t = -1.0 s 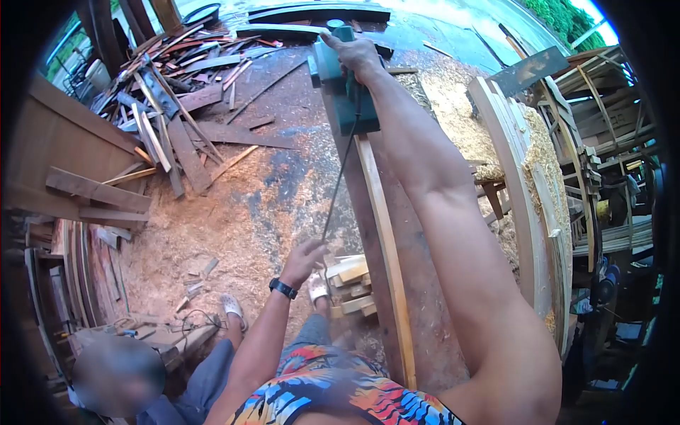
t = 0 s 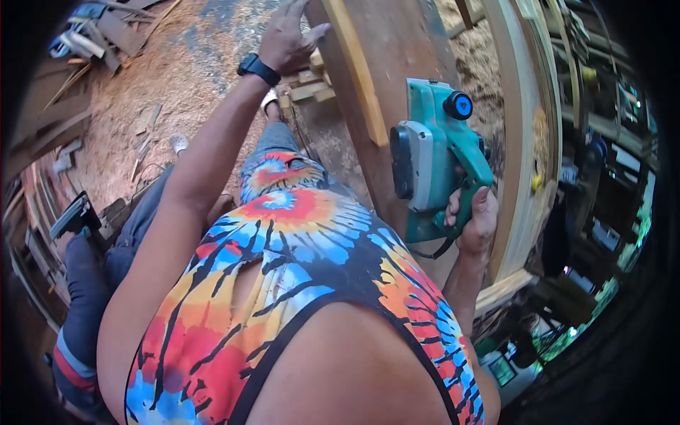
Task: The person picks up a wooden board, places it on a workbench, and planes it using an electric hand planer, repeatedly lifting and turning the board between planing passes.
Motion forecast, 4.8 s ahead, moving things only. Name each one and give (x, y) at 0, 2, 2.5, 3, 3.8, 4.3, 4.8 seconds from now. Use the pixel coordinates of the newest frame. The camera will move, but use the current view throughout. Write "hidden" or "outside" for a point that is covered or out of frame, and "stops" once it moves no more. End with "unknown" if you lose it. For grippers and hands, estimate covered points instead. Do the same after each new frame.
teal electric hand planer: (438, 161) hidden (381, 136) (372, 115) (349, 49) outside outside
long narrow wooden board: (342, 27) hidden (330, 20) (324, 10) (318, 3) stops

